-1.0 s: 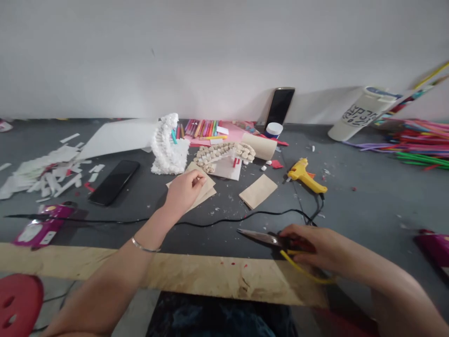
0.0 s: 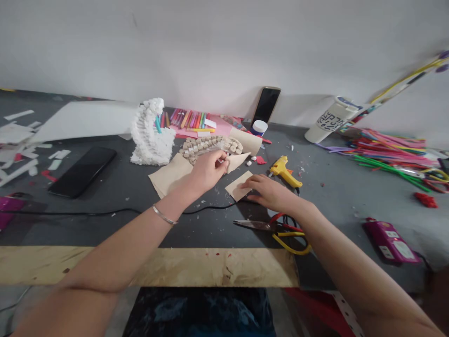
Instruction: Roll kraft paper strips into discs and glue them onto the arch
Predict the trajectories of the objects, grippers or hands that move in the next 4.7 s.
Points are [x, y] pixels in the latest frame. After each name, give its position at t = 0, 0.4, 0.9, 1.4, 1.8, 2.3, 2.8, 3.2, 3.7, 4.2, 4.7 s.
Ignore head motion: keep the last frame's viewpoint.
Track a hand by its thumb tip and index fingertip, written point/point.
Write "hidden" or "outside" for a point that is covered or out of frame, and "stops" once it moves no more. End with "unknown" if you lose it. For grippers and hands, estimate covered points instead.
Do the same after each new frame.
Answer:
kraft paper strip: [235, 162] [230, 167] [227, 192] [220, 190] [221, 193] [222, 192] [223, 193] [222, 194] [224, 193] stops
kraft paper strip: [240, 186] [248, 186] [254, 175] [250, 174] stops
left hand: [227, 163]/[228, 166] [222, 174]/[218, 174] [209, 195]/[214, 194] [210, 194]/[207, 195] [210, 198]/[206, 198] [210, 192]/[202, 197] [209, 194]/[200, 198] [209, 194]/[199, 196] [212, 197]/[212, 197] [212, 193]/[211, 197] [213, 191]/[212, 193]
right hand: [250, 194]/[242, 190] [249, 189]/[250, 190] [238, 195]/[226, 181] [234, 191]/[231, 194] [236, 195]/[235, 197] [238, 191]/[242, 196] [238, 194]/[247, 197] [238, 195]/[248, 197] [240, 191]/[239, 195] [235, 194]/[238, 197] [240, 191]/[239, 195]

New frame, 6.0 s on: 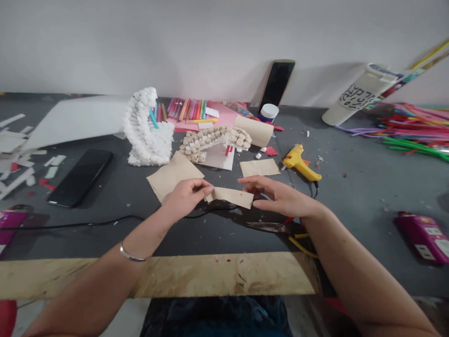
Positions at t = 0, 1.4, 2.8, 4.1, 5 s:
right hand: [254, 203]/[239, 182] [245, 190]/[243, 191] [248, 188]/[250, 193] [246, 188]/[245, 192] [250, 189]/[245, 192]

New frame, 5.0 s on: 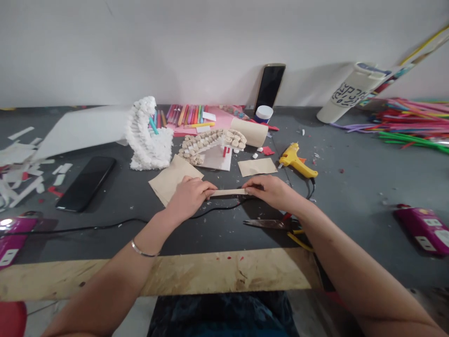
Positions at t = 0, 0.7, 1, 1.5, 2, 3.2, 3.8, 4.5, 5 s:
kraft paper strip: [228, 192] [234, 198] [234, 198] [229, 190] [226, 187] [228, 189] [230, 188] [236, 190] [238, 195]
left hand: [213, 189]/[215, 192] [222, 198]/[222, 199] [218, 197]/[217, 199] [217, 190]/[216, 191] [217, 187]/[220, 185] [211, 190]/[211, 191] [210, 185]/[215, 188] [235, 186]/[231, 196] [241, 194]/[235, 199]

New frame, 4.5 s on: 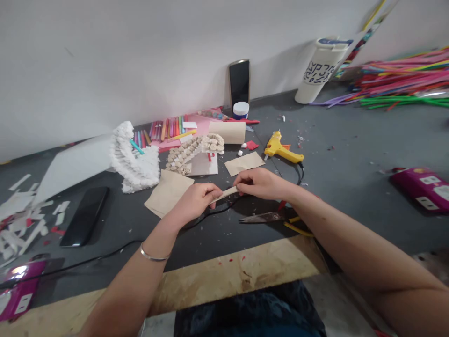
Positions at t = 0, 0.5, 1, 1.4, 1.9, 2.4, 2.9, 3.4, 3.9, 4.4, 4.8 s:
kraft paper strip: [225, 194] [227, 198] [222, 192] [221, 192] [225, 192] [228, 192] [227, 193] [223, 190] [224, 188] [224, 183] [228, 181]
left hand: [223, 191]/[221, 201] [228, 197]/[226, 203] [215, 193]/[213, 198] [210, 194]/[211, 195] [212, 194]/[219, 194] [212, 195]/[219, 197] [212, 199]/[214, 201] [209, 193]/[207, 199] [210, 192]/[209, 194] [212, 189]/[211, 190] [217, 192]/[214, 194]
right hand: [238, 187]/[234, 190] [233, 195]/[235, 200] [233, 188]/[232, 191] [235, 187]/[235, 189] [238, 185]/[235, 190] [242, 186]/[242, 189] [246, 189]/[245, 193] [238, 186]/[241, 187] [241, 184]/[240, 183] [240, 176]/[235, 179] [243, 172]/[236, 172]

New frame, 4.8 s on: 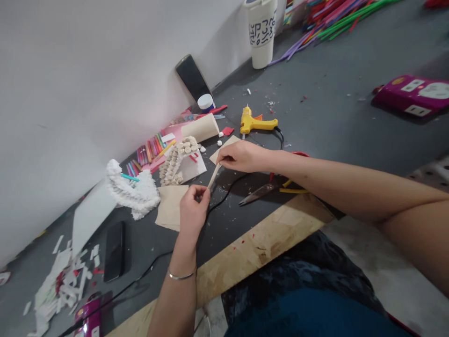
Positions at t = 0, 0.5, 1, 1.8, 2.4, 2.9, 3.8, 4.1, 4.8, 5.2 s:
kraft paper strip: [214, 176] [213, 174] [215, 188] [213, 190] [213, 187] [214, 187] [211, 185] stops
right hand: [224, 162]/[218, 165] [212, 155]/[222, 157] [214, 184]/[217, 181] [215, 191]/[214, 192] [216, 187]/[212, 189] [215, 188]/[216, 186] [214, 185]/[215, 184] [215, 187]/[212, 187] [217, 189]/[211, 186] [215, 186]/[214, 186]

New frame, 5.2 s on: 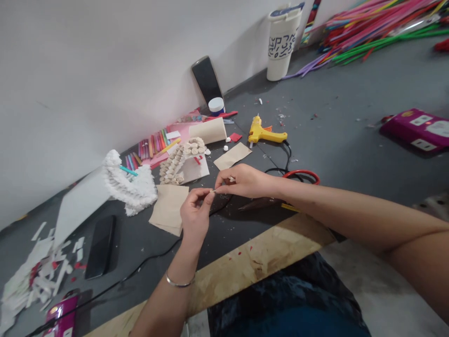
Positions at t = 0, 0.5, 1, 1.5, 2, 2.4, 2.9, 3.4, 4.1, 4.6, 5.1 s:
right hand: [219, 191]/[218, 191] [217, 191]/[218, 190] [216, 193]/[217, 193] [214, 194]/[218, 194] [214, 195]/[219, 197] [215, 201]/[220, 201] [213, 199]/[220, 196] [216, 203]/[219, 199] [216, 201]/[221, 199] [215, 200]/[221, 197] [215, 196]/[220, 195]

